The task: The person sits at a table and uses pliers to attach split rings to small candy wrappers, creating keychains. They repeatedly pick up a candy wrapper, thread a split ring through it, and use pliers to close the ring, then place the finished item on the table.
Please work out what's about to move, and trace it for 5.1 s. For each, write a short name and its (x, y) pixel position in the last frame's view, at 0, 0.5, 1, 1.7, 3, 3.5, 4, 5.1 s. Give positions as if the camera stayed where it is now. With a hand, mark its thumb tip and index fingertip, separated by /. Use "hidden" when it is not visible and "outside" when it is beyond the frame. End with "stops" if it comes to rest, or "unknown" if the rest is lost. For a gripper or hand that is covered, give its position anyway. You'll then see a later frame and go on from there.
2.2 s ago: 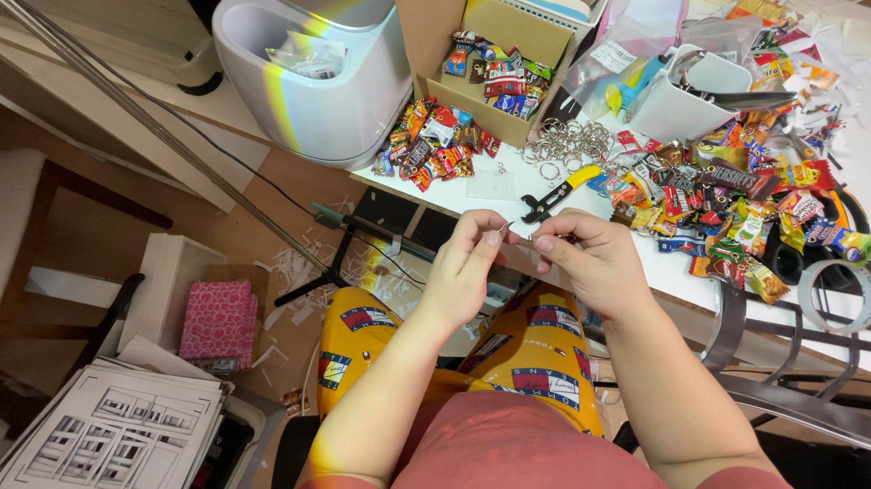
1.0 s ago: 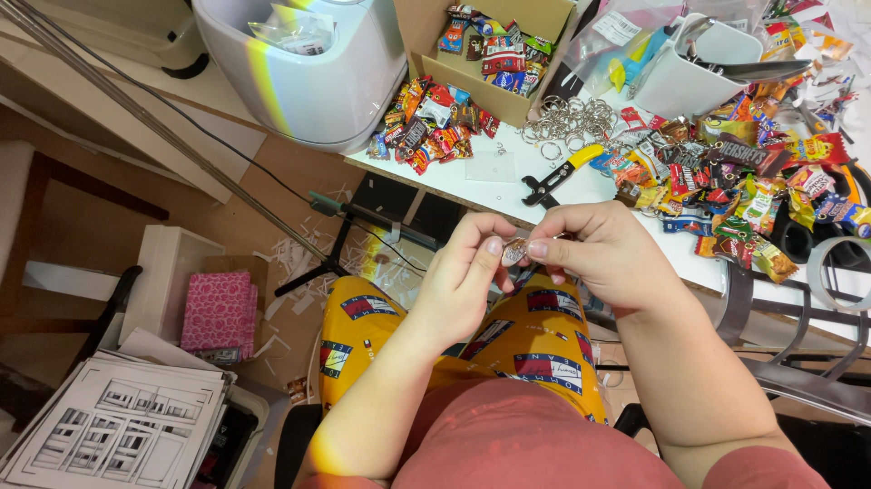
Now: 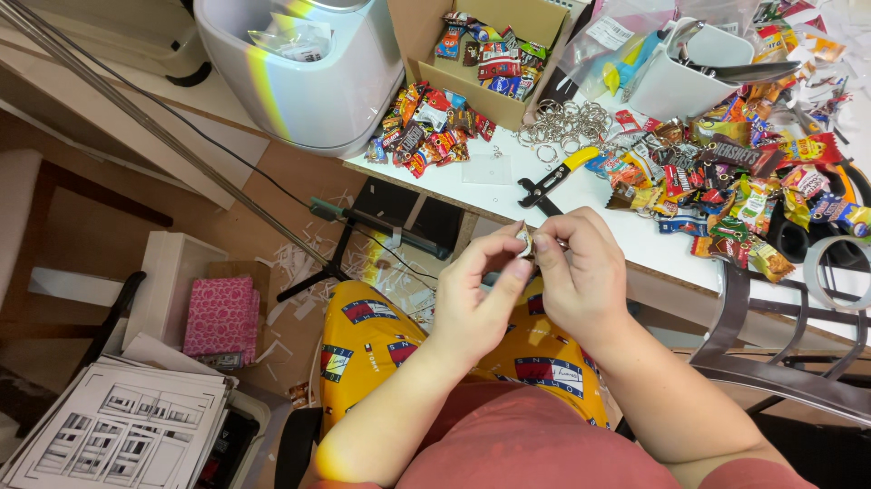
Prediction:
yellow-handled black pliers: (547, 190) (547, 190) (547, 190) (547, 190) (547, 190) (547, 190) (547, 190) (472, 339)
small brown and white candy wrapper: (523, 244) (514, 295) (508, 284) (513, 275) (515, 302) (514, 294) (481, 275) (455, 240)
metal key ring with chain: (533, 239) (529, 273) (527, 279) (529, 273) (519, 275) (517, 272) (473, 248) hidden
left hand: (521, 261)/(521, 246) (526, 281)/(528, 270) (527, 286)/(520, 275) (522, 277)/(517, 247) (513, 277)/(507, 241) (508, 276)/(496, 246) (468, 256)/(464, 238) (440, 226)/(433, 214)
right hand: (544, 230)/(538, 238) (536, 269)/(532, 263) (533, 268)/(529, 272) (530, 279)/(532, 273) (525, 280)/(519, 276) (528, 279)/(521, 273) (552, 224)/(571, 210) (495, 368)/(492, 353)

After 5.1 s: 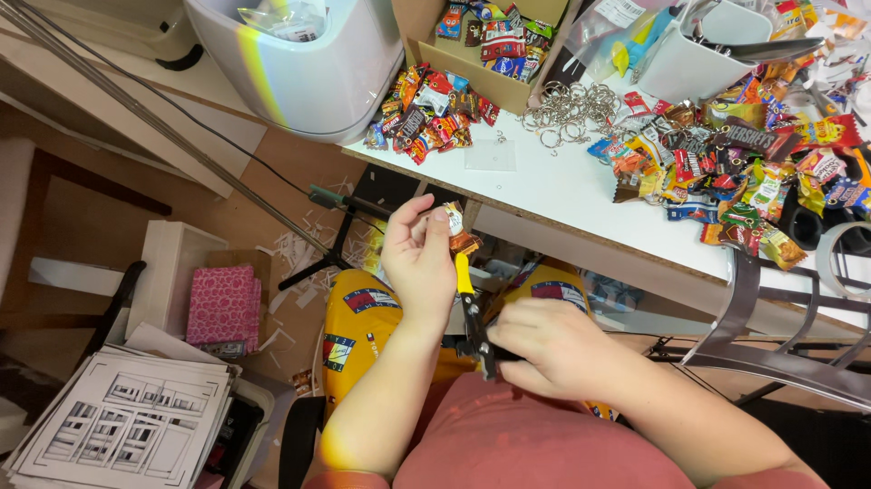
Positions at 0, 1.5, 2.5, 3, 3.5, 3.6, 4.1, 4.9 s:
yellow-handled black pliers: (475, 330) (528, 264) (525, 272) (530, 272) (534, 277) (532, 278) (530, 280) (537, 283)
small brown and white candy wrapper: (457, 228) (493, 257) (490, 262) (495, 265) (499, 267) stops
left hand: (441, 213)/(434, 202) (493, 256)/(477, 215) (493, 256)/(478, 216) (496, 261)/(482, 217) (502, 264)/(493, 226) (500, 262)/(491, 225) (500, 265)/(495, 230) (495, 263)/(486, 217)
right hand: (498, 359)/(495, 343) (537, 278)/(544, 243) (524, 298)/(540, 256) (528, 292)/(544, 256) (528, 298)/(545, 257) (527, 299)/(544, 260) (527, 301)/(544, 262) (532, 308)/(552, 265)

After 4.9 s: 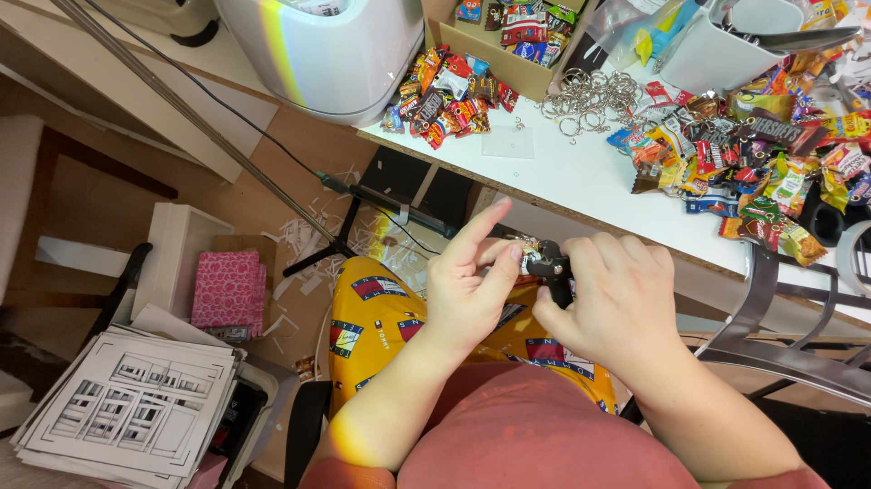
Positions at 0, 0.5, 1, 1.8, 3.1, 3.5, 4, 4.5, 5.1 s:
left hand: (514, 248)/(507, 202) (516, 251)/(514, 212) (518, 253)/(531, 226) (510, 255)/(495, 200) (521, 259)/(523, 226) (523, 261)/(526, 228) (517, 259)/(493, 195) (519, 261)/(494, 205) (521, 265)/(505, 219)
right hand: (547, 296)/(569, 254) (544, 292)/(567, 252) (543, 285)/(567, 255) (538, 288)/(566, 262) (542, 299)/(566, 269) (540, 302)/(566, 282) (537, 291)/(564, 268) (535, 288)/(562, 264) (536, 293)/(566, 275)

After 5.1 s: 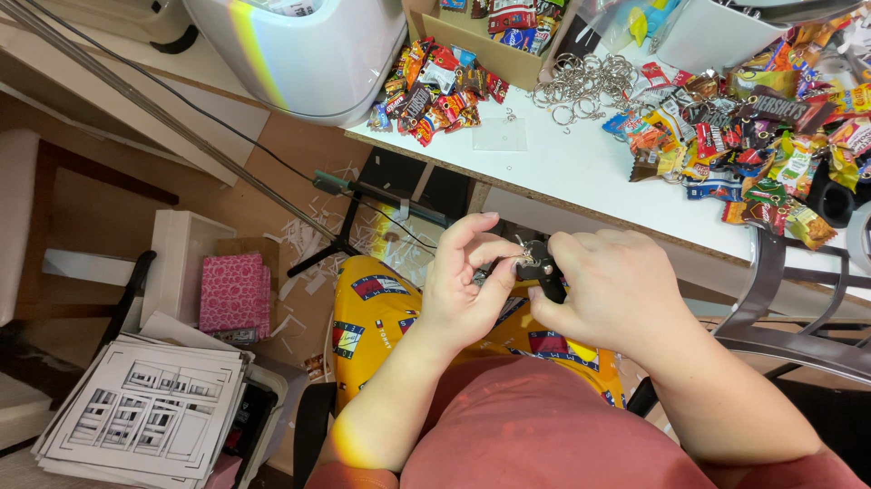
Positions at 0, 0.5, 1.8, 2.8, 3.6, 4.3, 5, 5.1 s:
left hand: (513, 263)/(494, 217) (515, 264)/(496, 217) (514, 260)/(477, 224) (504, 269)/(471, 237) (512, 270)/(477, 238) stops

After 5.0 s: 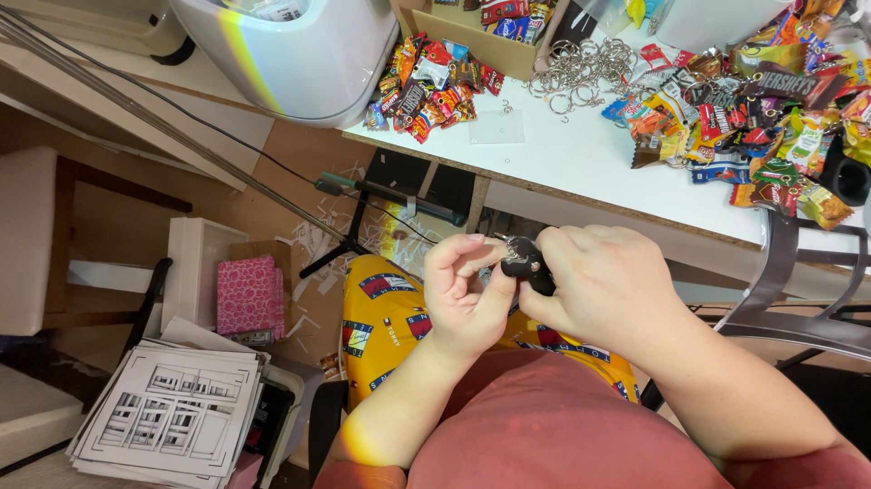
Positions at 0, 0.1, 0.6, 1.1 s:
yellow-handled black pliers: (535, 269) (536, 270) (540, 275) (582, 312)
left hand: (514, 265)/(479, 238) (515, 265)/(479, 239) (516, 269)/(485, 241) (500, 252)/(496, 206)
right hand: (519, 280)/(550, 258) (520, 281)/(549, 255) (522, 290)/(549, 263) (558, 255)/(534, 236)

